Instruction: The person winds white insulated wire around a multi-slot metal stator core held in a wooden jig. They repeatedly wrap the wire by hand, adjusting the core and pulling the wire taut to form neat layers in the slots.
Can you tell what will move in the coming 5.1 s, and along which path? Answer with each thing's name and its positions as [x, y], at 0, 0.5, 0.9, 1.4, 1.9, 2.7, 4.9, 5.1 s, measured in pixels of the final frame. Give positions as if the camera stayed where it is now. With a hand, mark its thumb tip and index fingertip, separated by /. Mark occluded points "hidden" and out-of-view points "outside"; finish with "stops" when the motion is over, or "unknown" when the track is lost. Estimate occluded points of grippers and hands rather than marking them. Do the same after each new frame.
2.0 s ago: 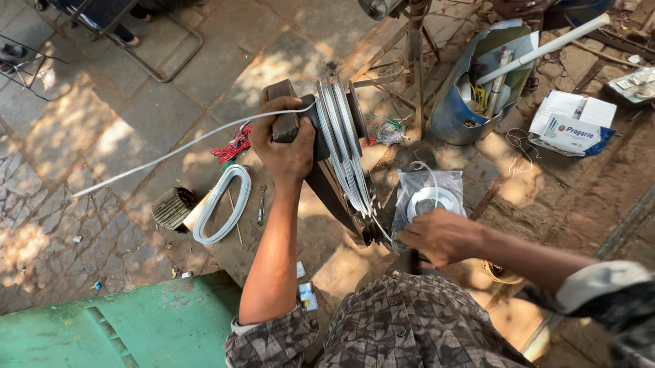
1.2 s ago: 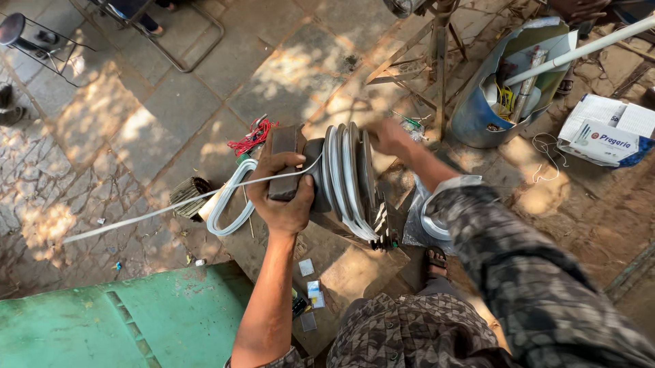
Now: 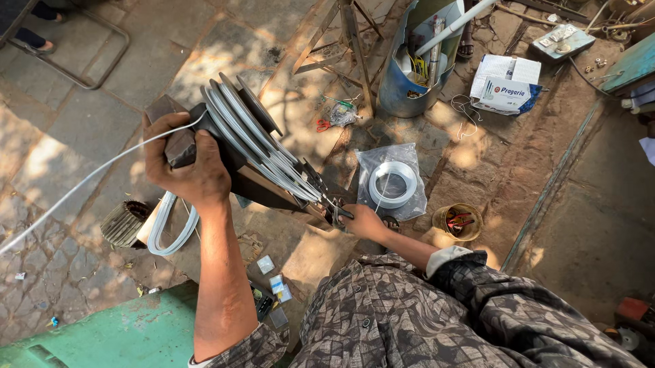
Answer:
wooden winding jig with slotted core: [246, 151] [258, 147] [251, 141] [239, 135] [243, 139] [231, 139] [249, 149] [265, 168]
white insulated winding wire: [256, 141] [276, 138] [270, 132] [257, 127] [254, 137] [276, 148] [274, 144] [290, 162]
small dark gripping pad: [343, 215] [354, 228] [359, 241] [400, 277] [393, 277] [338, 221] hidden [293, 77]
left hand: [198, 136]/[189, 121] [225, 123]/[217, 107] [219, 115]/[212, 99] [205, 110]/[194, 95] [206, 110]/[192, 93] [207, 129]/[195, 114] [222, 122]/[212, 106] [234, 154]/[228, 138]
right hand: [339, 218]/[342, 215] [353, 228]/[352, 231] [356, 237]/[355, 249] [399, 275]/[389, 270] [424, 294]/[380, 261] [341, 227]/[344, 224] [331, 109]/[306, 110] [307, 104]/[291, 92]

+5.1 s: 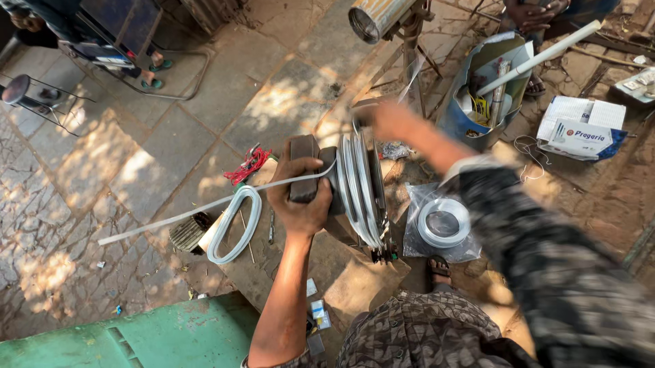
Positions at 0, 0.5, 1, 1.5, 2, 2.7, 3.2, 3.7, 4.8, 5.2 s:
wooden winding jig with slotted core: [343, 191] [322, 174] [326, 195] [334, 192] [330, 210] [325, 231] [336, 276] [335, 281] [335, 277] [329, 253]
white insulated winding wire: [357, 188] [339, 167] [346, 193] [351, 189] [357, 193] [354, 205] [373, 232] [369, 235] [369, 227] [353, 229]
small dark gripping pad: [363, 111] [378, 186] [391, 249] [390, 229] [388, 210] [389, 221] hidden hidden [418, 227] [419, 226]
left hand: [318, 177]/[315, 163] [302, 153]/[296, 139] [304, 185]/[299, 170] [311, 176]/[308, 163] [309, 196]/[298, 177] [306, 218]/[293, 201] [323, 273]/[307, 258] [319, 278]/[305, 265] [321, 274]/[305, 255] [318, 259]/[305, 244]
right hand: [373, 136]/[360, 124] [398, 215]/[403, 201] [387, 244]/[381, 234] [360, 108]/[350, 100] [387, 211]/[379, 201] [389, 222]/[384, 213] [395, 240]/[393, 232] [399, 236]/[395, 231] [426, 224]/[413, 218] [430, 221]/[417, 223]

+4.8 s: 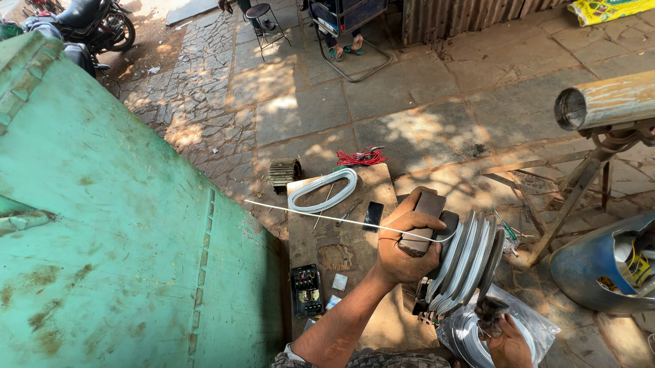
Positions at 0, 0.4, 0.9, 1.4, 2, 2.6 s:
wooden winding jig with slotted core: [450, 256] [448, 241] [462, 239] [473, 240] [477, 237] [470, 238]
white insulated winding wire: [463, 263] [445, 255] [433, 245] [436, 240] [441, 239] [450, 240]
small dark gripping pad: [491, 309] [492, 308] [490, 326] [484, 335] [538, 321] [528, 280]
left hand: [438, 247]/[440, 223] [434, 239]/[434, 220] [447, 239]/[440, 216] [455, 232]/[447, 211] [457, 229]/[455, 208] [451, 230]/[450, 210]
right hand: [502, 311]/[492, 297] [507, 312]/[492, 304] [498, 324]/[494, 317] [484, 330]/[482, 328] [528, 313]/[536, 320] [540, 285]/[544, 277]

